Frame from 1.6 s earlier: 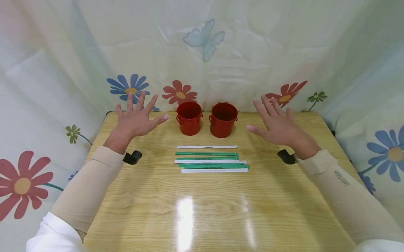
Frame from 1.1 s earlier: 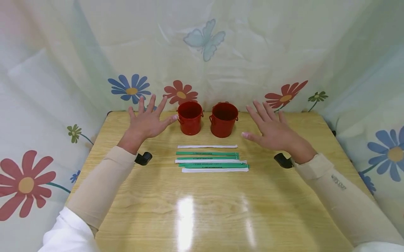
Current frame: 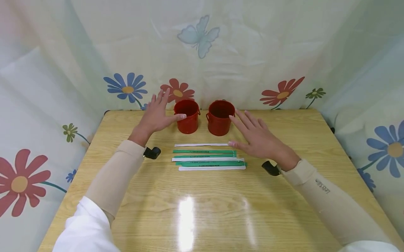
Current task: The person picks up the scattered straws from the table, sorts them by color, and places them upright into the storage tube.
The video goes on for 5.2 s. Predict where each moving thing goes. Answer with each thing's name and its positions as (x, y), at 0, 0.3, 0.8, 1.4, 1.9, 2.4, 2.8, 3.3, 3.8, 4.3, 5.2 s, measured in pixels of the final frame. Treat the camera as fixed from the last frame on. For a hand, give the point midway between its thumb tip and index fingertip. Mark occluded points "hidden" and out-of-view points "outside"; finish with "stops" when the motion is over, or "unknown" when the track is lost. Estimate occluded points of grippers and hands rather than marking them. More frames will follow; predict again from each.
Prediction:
white wrapped straw: (205, 145) (205, 145) (205, 145) (205, 145) (205, 145) (203, 146) (204, 145) (207, 145) (209, 121) (214, 100) (201, 78)

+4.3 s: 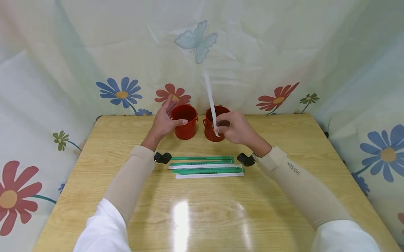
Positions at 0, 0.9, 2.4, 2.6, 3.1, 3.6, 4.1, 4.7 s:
white wrapped straw: (211, 104) (198, 82) (178, 85) (177, 87) (179, 106) stops
right hand: (223, 129) (207, 112) (192, 109) (192, 110) (200, 116) (224, 155) (225, 167) (227, 168)

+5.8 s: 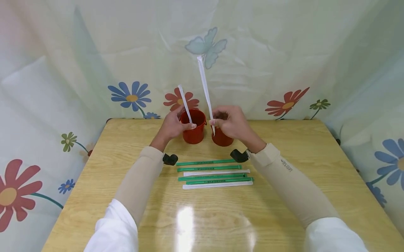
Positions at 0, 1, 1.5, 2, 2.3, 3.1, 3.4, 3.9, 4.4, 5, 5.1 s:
white wrapped straw: (207, 96) (192, 81) (193, 89) (193, 94) (191, 110) (188, 110) stops
white wrapped straw: (218, 185) (218, 185) (218, 185) (218, 185) (218, 185) (218, 185) (218, 185) (218, 185) (218, 189) (215, 174) (216, 167)
right hand: (218, 122) (203, 103) (202, 109) (203, 113) (204, 115) (209, 128) (217, 145) (235, 180) (240, 188) (238, 180) (235, 175)

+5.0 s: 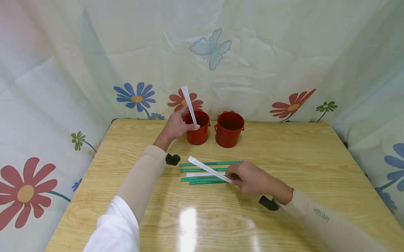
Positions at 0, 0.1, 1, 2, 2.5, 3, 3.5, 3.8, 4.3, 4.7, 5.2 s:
white wrapped straw: (218, 175) (219, 169) (215, 110) (198, 88) (198, 94) (193, 110) stops
right hand: (241, 182) (239, 177) (223, 130) (207, 104) (208, 109) (209, 109) (218, 136) (224, 169) (227, 175) stops

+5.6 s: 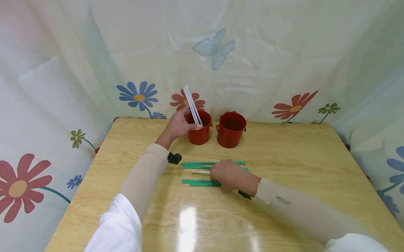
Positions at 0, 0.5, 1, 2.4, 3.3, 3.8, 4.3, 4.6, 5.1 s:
white wrapped straw: (222, 174) (220, 139) (218, 111) (194, 110) stops
green wrapped straw: (217, 182) (217, 182) (217, 182) (217, 182) (217, 182) (217, 182) (218, 183) (219, 185) (223, 189)
left hand: (207, 113) (207, 113) (207, 113) (206, 113) (201, 111) (223, 116) (237, 118) stops
right hand: (230, 180) (228, 142) (226, 112) (210, 109) (241, 174) (240, 178) (239, 184) (242, 187) (249, 188)

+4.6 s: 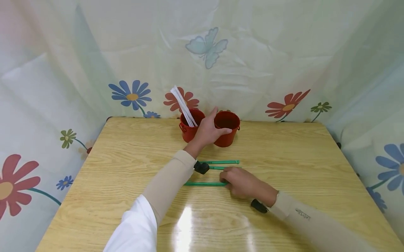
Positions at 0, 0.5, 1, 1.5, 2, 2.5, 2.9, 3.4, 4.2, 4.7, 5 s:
green wrapped straw: (213, 184) (216, 188) (219, 188) (232, 154) (238, 121) (238, 101) (237, 87) (232, 93) (223, 110) stops
green wrapped straw: (220, 185) (220, 185) (220, 185) (220, 185) (220, 185) (220, 185) (220, 185) (220, 185) (220, 185) (229, 186) (238, 179)
right hand: (236, 185) (242, 187) (244, 185) (249, 164) (246, 139) (242, 121) (240, 108) (236, 110) (249, 151) (249, 186) (254, 180)

